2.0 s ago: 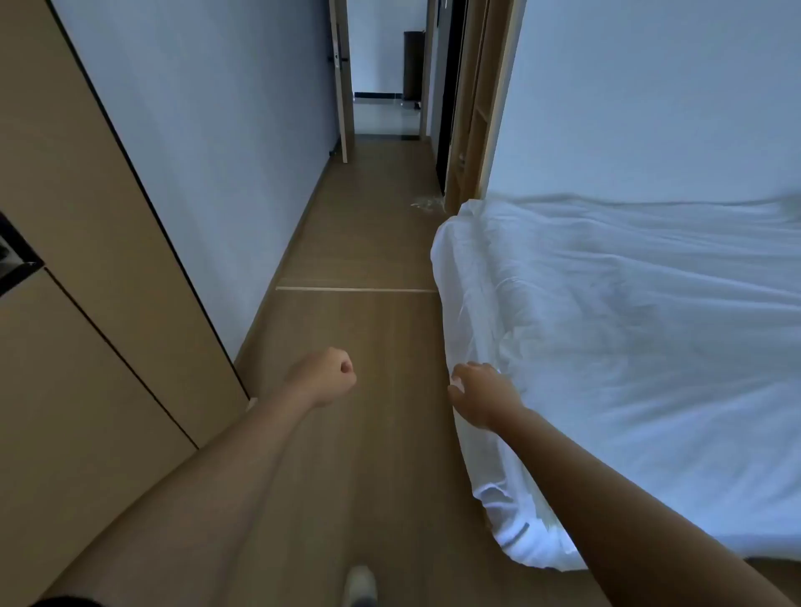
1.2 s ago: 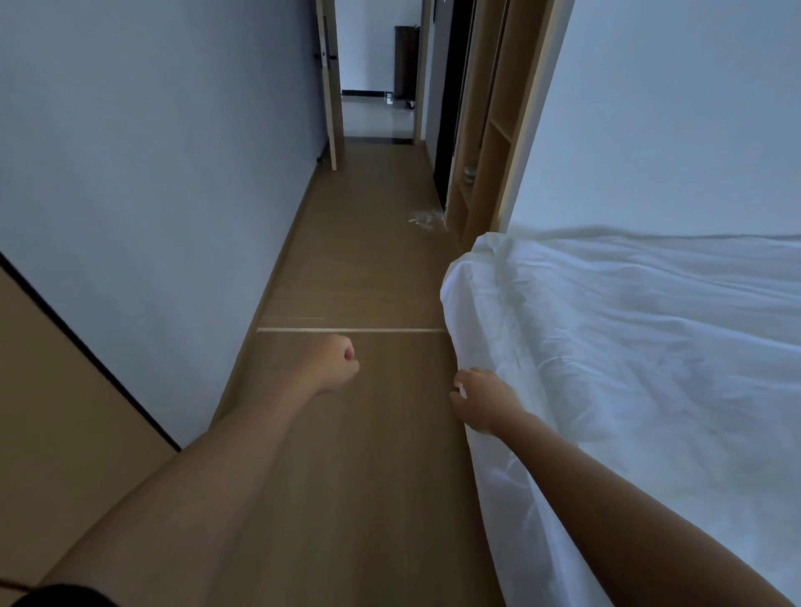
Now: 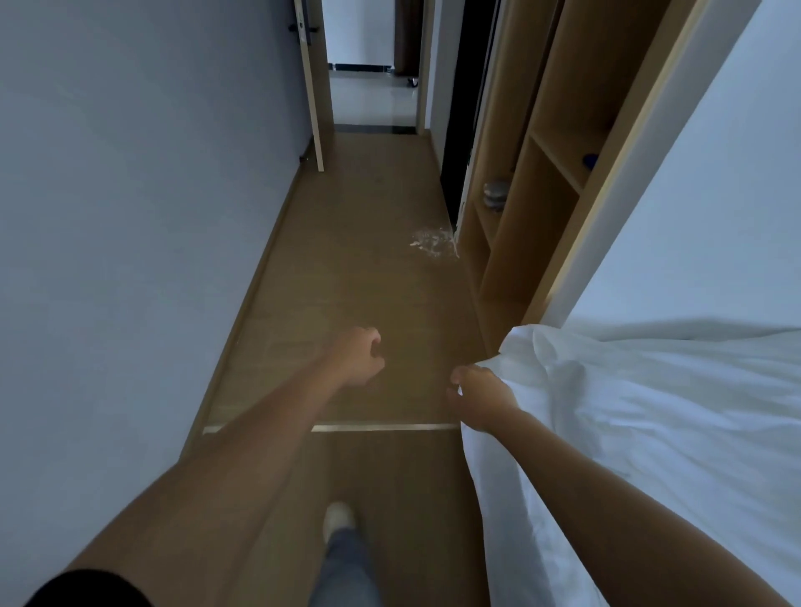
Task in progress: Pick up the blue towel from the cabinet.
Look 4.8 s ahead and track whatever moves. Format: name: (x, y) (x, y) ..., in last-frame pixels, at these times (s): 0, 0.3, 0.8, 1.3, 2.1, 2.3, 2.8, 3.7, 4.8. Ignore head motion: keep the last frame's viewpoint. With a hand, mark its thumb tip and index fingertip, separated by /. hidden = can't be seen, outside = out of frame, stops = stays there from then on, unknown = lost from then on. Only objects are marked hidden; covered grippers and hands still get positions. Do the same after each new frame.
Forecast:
blue towel: (589, 161) (589, 161) (589, 161) (589, 161) (589, 161) (589, 161) (589, 161) (628, 160) (526, 80)
left hand: (382, 353)/(377, 335) (372, 280)/(369, 267) (372, 209)/(373, 207) (417, 166)/(417, 167) (559, 137)/(570, 135) (575, 133)/(587, 135) (582, 129)/(589, 136) (589, 130)/(589, 137) (537, 72)/(547, 87)
right hand: (457, 388)/(455, 389) (429, 312)/(428, 313) (413, 230)/(416, 234) (453, 180)/(455, 180) (580, 140)/(585, 142) (593, 140)/(603, 142) (595, 143)/(620, 148) (617, 155)/(623, 160) (549, 68)/(557, 73)

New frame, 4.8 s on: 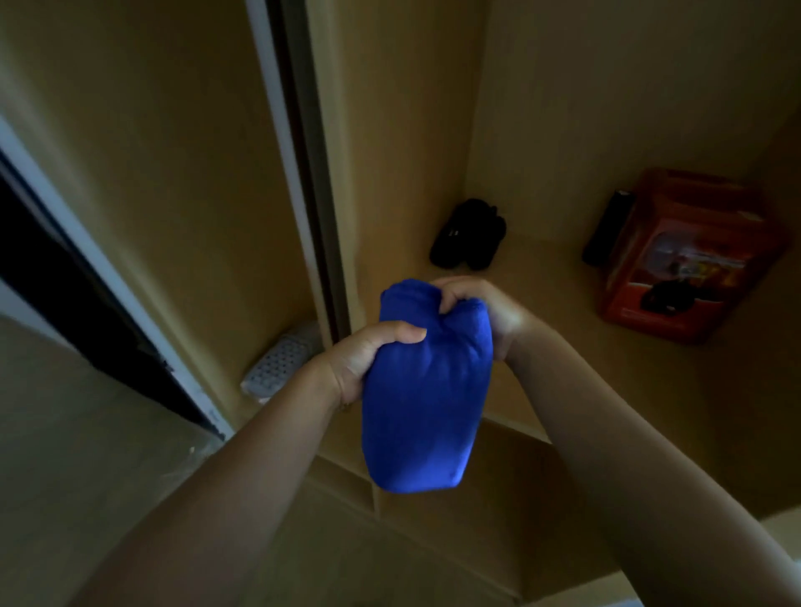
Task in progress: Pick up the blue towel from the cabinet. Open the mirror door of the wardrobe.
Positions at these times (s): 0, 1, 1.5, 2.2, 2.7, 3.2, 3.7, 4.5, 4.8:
blue towel: (425, 388) (156, 292) (174, 282) (107, 283) outside outside outside outside outside
framed full-length mirror door: (300, 169) (286, 121) (301, 113) (261, 73) (104, 112) outside outside (260, 58) (293, 74)
left hand: (429, 348)/(442, 340) (187, 249)/(213, 254) (207, 236)/(226, 248) (164, 226)/(169, 235) (6, 357)/(54, 347) outside outside outside/(15, 315) (22, 251)/(71, 223)
right hand: (437, 314)/(430, 297) (274, 209)/(305, 179) (288, 190)/(318, 177) (248, 233)/(285, 212) (136, 322)/(180, 294) (28, 423)/(61, 393) (81, 440)/(102, 395) (368, 387)/(388, 321) (410, 349)/(425, 312)

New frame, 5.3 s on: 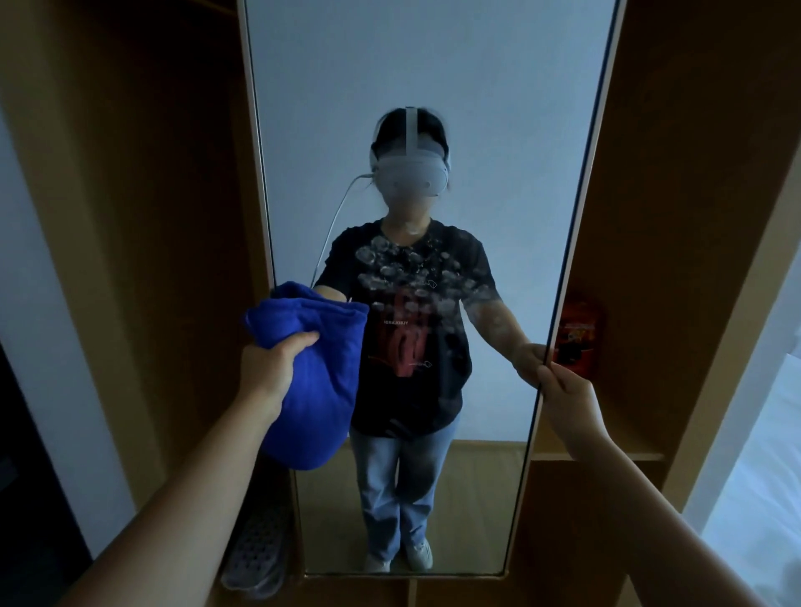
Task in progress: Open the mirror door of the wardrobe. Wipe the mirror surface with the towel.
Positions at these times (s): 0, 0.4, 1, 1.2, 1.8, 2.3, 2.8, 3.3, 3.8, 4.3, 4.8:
blue towel: (310, 379) (318, 363) (325, 349) (326, 353) (347, 330) (342, 282) (380, 75) outside outside outside outside
framed full-length mirror door: (422, 269) (419, 260) (420, 250) (418, 251) (408, 214) (408, 214) (420, 157) (433, 113) (425, 93) (437, 106) (436, 118)
left hand: (317, 330)/(302, 329) (326, 320)/(310, 317) (336, 305)/(315, 305) (339, 311)/(315, 309) (318, 251)/(364, 266) (290, 185)/(355, 218) (269, 82)/(288, 88) outside outside/(290, 17) (277, 21)/(299, 12) (268, 45)/(300, 69)
right hand: (541, 369)/(532, 384) (527, 351)/(515, 360) (518, 342)/(505, 344) (517, 341)/(512, 338) (296, 285)/(373, 254) (338, 226)/(350, 221) (360, 27)/outside outside outside outside outside

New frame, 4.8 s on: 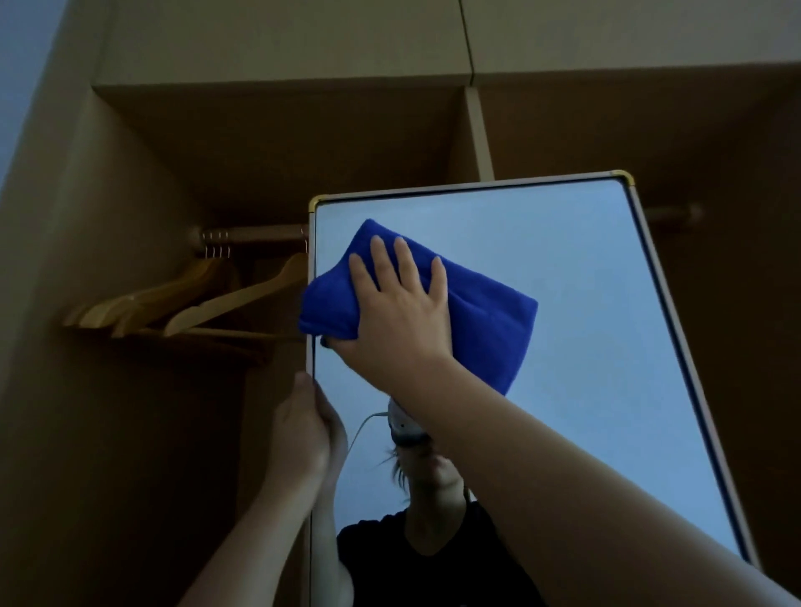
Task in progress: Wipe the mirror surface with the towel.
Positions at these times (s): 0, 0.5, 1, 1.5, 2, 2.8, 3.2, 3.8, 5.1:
blue towel: (423, 310) (468, 287) (635, 267) (596, 324) (423, 402) (419, 564) outside (454, 445) (441, 473)
framed full-length mirror door: (507, 426) (514, 418) (513, 426) (512, 454) (522, 463) (529, 488) (530, 509) (517, 500) (519, 512)
left hand: (300, 376)/(334, 389) (304, 345)/(331, 356) (301, 339)/(327, 348) (315, 338)/(331, 350) (292, 405)/(333, 405) (278, 434)/(327, 458) (297, 476)/(327, 514) (306, 494)/(328, 504) (310, 509)/(330, 521)
right hand: (323, 323)/(349, 242) (372, 284)/(399, 210) (532, 233)/(578, 172) (501, 278)/(560, 223) (305, 401)/(348, 314) outside/(307, 542) outside (353, 465)/(376, 374) (329, 506)/(355, 397)

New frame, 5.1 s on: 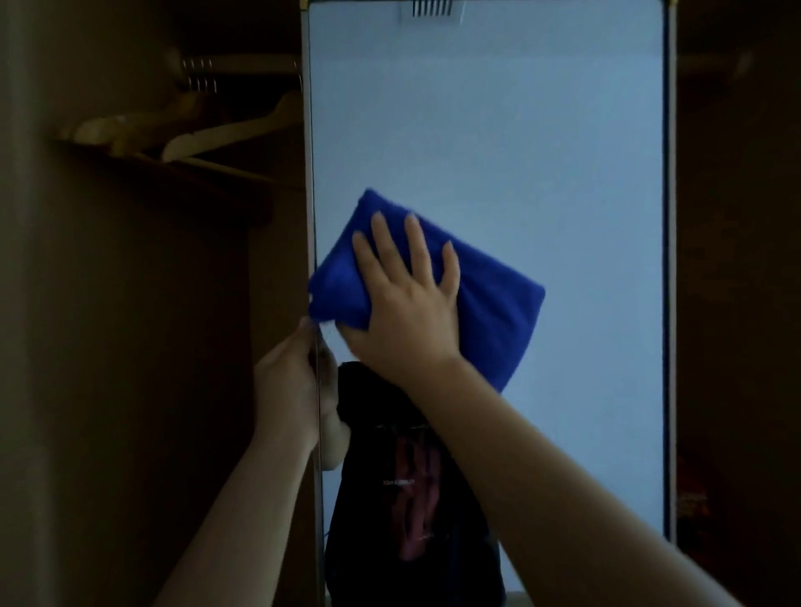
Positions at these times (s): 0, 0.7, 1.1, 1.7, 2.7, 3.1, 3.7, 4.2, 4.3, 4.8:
blue towel: (429, 290) (469, 323) (591, 337) (608, 400) (417, 422) (419, 268) (407, 383) (414, 459) (410, 391) (410, 430)
framed full-length mirror door: (493, 332) (488, 339) (480, 344) (478, 335) (487, 334) (489, 340) (493, 347) (492, 368) (492, 372) (487, 406)
left hand: (316, 315)/(333, 326) (310, 321)/(331, 335) (302, 321)/(326, 342) (306, 321)/(324, 358) (310, 337)/(341, 351) unknown
right hand: (333, 311)/(354, 221) (376, 339)/(409, 261) (511, 313)/(561, 248) (549, 337)/(629, 304) (315, 451)/(350, 360) (309, 279)/(347, 202) (305, 411)/(327, 329) (316, 496)/(326, 411) (309, 419)/(326, 344) (314, 459)/(336, 377)

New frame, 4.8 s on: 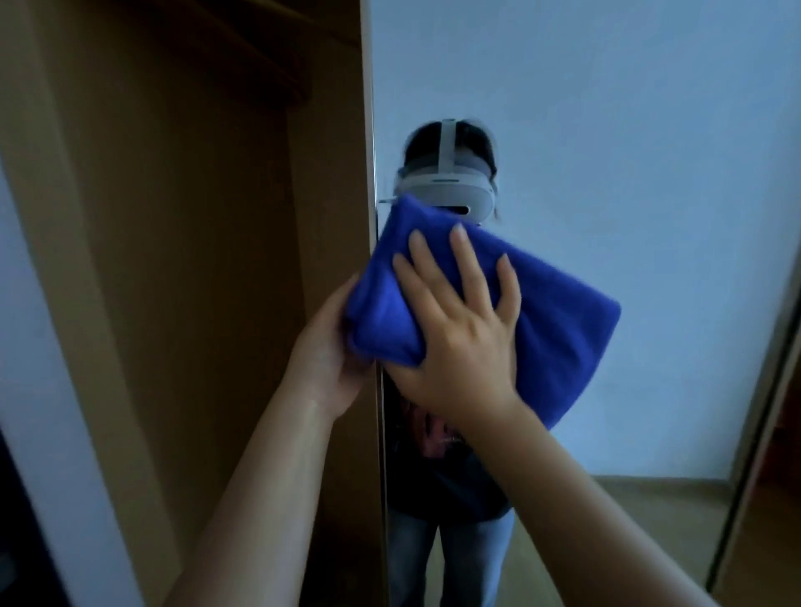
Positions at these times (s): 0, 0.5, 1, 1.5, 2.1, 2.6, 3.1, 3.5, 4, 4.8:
blue towel: (483, 313) (493, 461) (480, 310) (470, 506) (551, 216) (574, 507) (647, 369) (714, 289) (652, 504) (724, 476)
framed full-length mirror door: (579, 288) (580, 309) (561, 325) (560, 333) (572, 328) (568, 330) (567, 330) (565, 327) (564, 338) (552, 341)
left hand: (367, 279)/(401, 279) (358, 294)/(396, 302) (336, 322)/(385, 327) (352, 340)/(385, 352) (378, 352)/(398, 366) (376, 361)/(393, 359) (374, 364)/(393, 364) (371, 368)/(393, 370) (374, 371)/(393, 372) (369, 377)/(393, 380)
right hand: (378, 338)/(399, 253) (422, 490)/(408, 416) (376, 339)/(387, 268) (413, 544)/(390, 475) (448, 237)/(464, 167) (497, 536)/(494, 462) (548, 384)/(560, 310) (594, 295)/(636, 224) (562, 516)/(573, 447) (640, 460)/(698, 399)

